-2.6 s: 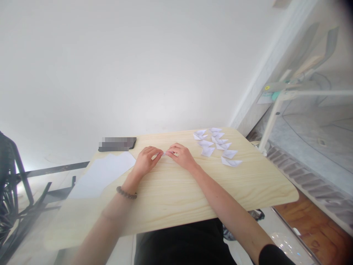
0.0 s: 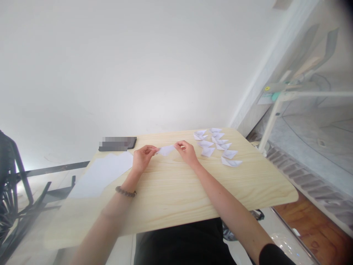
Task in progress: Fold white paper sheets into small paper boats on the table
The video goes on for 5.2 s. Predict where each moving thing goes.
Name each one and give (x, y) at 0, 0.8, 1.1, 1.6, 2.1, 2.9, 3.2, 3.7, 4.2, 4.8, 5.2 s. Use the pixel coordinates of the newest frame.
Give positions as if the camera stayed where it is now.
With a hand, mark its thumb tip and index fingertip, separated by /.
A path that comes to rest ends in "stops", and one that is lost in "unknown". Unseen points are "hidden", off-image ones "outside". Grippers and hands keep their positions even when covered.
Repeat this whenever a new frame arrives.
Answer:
left hand: (158, 150)/(157, 150) (158, 149)/(158, 143) (160, 153)/(157, 143) (162, 155)/(161, 150) (160, 155)/(160, 152) (161, 154)/(160, 151) (160, 152)/(161, 150) (160, 152)/(161, 151) (165, 157)/(166, 153) (159, 151)/(158, 147) (161, 152)/(160, 149)
right hand: (176, 146)/(175, 146) (174, 147)/(172, 148) (173, 150)/(172, 147) (170, 152)/(169, 152) (172, 151)/(172, 149) (171, 151)/(168, 153) (171, 151)/(169, 152) (173, 148)/(171, 151) (174, 147)/(172, 151) (173, 148)/(170, 147) (170, 151)/(167, 147)

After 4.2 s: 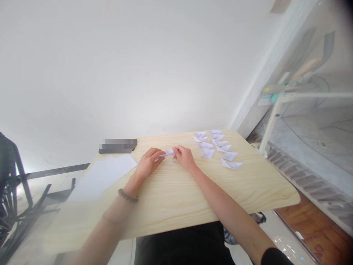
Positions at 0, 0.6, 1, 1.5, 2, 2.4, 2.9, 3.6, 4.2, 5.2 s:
partly folded white paper: (167, 153) (161, 150) (162, 151) (165, 153) (166, 154) (165, 151) (166, 150) (165, 150) (163, 152) (158, 165)
left hand: (165, 159)/(166, 155) (159, 153)/(158, 149) (161, 154)/(160, 151) (162, 157)/(164, 154) (161, 158)/(164, 154) (159, 155)/(163, 151) (159, 155)/(162, 151) (160, 155)/(163, 151) (161, 155)/(160, 152) (162, 156)/(164, 159)
right hand: (174, 149)/(172, 153) (172, 150)/(170, 149) (170, 153)/(167, 149) (169, 155)/(168, 153) (170, 155)/(169, 155) (172, 152)/(169, 152) (171, 153)/(170, 152) (172, 152)/(169, 150) (172, 151)/(170, 150) (168, 156)/(164, 156)

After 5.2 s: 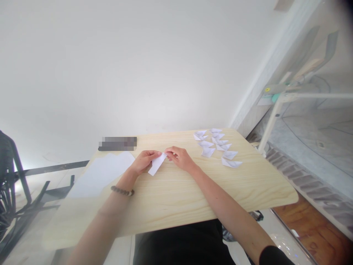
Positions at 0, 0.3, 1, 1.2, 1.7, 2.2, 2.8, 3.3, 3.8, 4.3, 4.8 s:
partly folded white paper: (158, 163) (158, 164) (162, 168) (162, 169) (163, 169) (162, 166) (160, 168) (161, 158) (164, 152) (165, 149) (167, 146)
left hand: (162, 154)/(164, 157) (162, 153)/(162, 160) (163, 157)/(164, 161) (164, 158)/(164, 161) (165, 157)/(165, 163) (167, 158)/(167, 161) (164, 156)/(165, 162) (164, 155)/(165, 157) (162, 153)/(163, 156) (164, 152)/(163, 152) (163, 150)/(160, 148)
right hand: (168, 154)/(164, 154) (168, 155)/(164, 155) (168, 155)/(165, 149) (168, 153)/(165, 153) (167, 154)/(168, 159) (168, 152)/(169, 157) (167, 155)/(166, 157) (171, 150)/(171, 154) (171, 149)/(169, 154) (173, 147)/(169, 152) (175, 146)/(171, 148)

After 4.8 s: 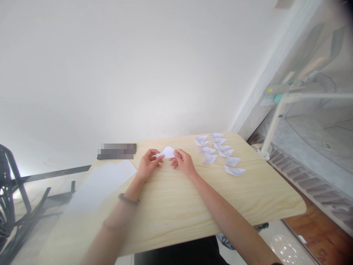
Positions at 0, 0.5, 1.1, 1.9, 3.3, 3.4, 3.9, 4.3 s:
left hand: (163, 158)/(160, 154) (158, 157)/(162, 159) (154, 154)/(157, 156) (158, 158)/(155, 156) (160, 159)/(160, 157) (159, 159)/(159, 158) (157, 158)/(157, 157) (160, 161)/(159, 158)

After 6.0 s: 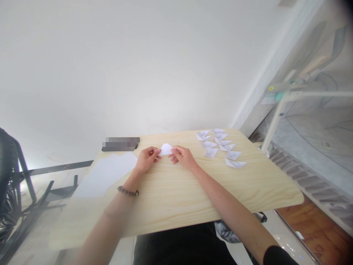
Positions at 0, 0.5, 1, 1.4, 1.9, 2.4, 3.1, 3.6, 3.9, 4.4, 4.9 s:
left hand: (161, 151)/(161, 153) (163, 152)/(161, 152) (163, 152)/(161, 153) (161, 151)/(161, 152) (163, 154)/(162, 154) (163, 154)/(164, 156) (163, 155)/(164, 159) (163, 156)/(164, 163) (164, 157)/(166, 160) (164, 157)/(165, 164) (164, 157)/(165, 165)

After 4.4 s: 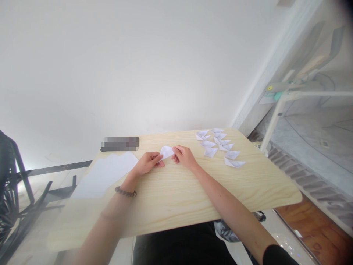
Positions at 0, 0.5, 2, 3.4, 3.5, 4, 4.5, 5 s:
partly folded white paper: (167, 152) (166, 155) (163, 160) (163, 161) (162, 161) (162, 161) (165, 155) (164, 151)
left hand: (163, 157)/(164, 164) (164, 157)/(164, 165) (165, 157)/(165, 160) (164, 156)/(165, 159) (164, 156)/(165, 160) (163, 155)/(162, 162) (162, 152)/(164, 155) (160, 150)/(161, 152)
right hand: (175, 149)/(172, 154) (173, 150)/(172, 155) (170, 155)/(172, 162) (170, 155)/(173, 162) (170, 155)/(173, 163) (170, 155)/(173, 163) (174, 149)/(176, 157) (172, 152)/(172, 155)

